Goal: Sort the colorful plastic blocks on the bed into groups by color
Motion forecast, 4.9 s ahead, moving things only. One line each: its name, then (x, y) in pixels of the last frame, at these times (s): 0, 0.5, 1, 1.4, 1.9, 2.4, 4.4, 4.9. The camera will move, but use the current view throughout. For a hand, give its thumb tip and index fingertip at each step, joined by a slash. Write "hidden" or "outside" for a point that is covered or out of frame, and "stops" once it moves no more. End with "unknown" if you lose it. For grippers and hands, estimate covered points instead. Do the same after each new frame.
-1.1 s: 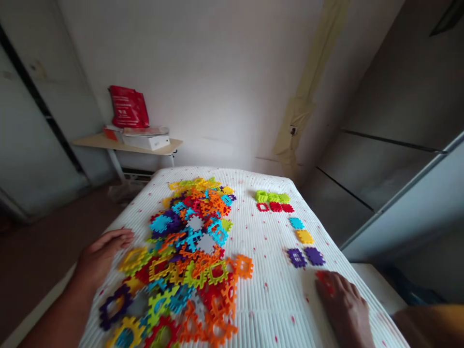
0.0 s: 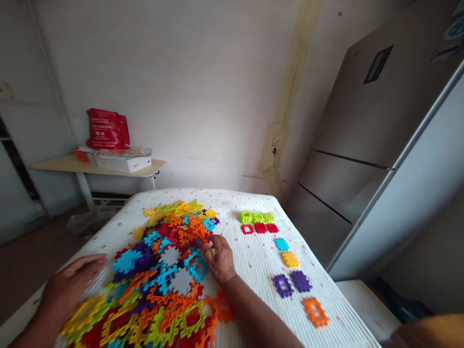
red toothed plastic block: (164, 230) (164, 230) (164, 230) (164, 230) (173, 232) (177, 242) (268, 225) (261, 227)
right hand: (208, 248)/(207, 241) (221, 242)/(218, 243) (218, 246)/(215, 247) (219, 247)/(214, 247) (218, 248)/(213, 248) (218, 244)/(215, 247) (259, 227)/(263, 226) (228, 242)/(226, 245)

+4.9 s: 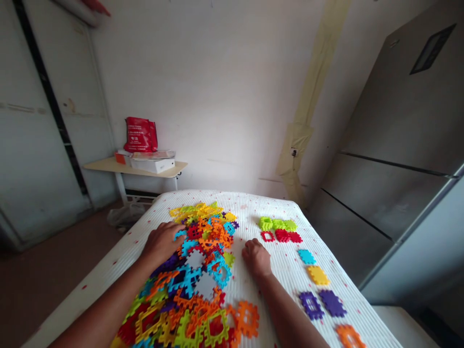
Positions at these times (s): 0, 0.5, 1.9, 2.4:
red toothed plastic block: (193, 232) (193, 232) (265, 231) (281, 233)
left hand: (181, 235)/(184, 229) (189, 233)/(189, 233) (203, 256)/(207, 246) unknown
right hand: (247, 248)/(246, 251) (247, 248)/(246, 252) (262, 240)/(266, 232) (281, 234)/(287, 234)

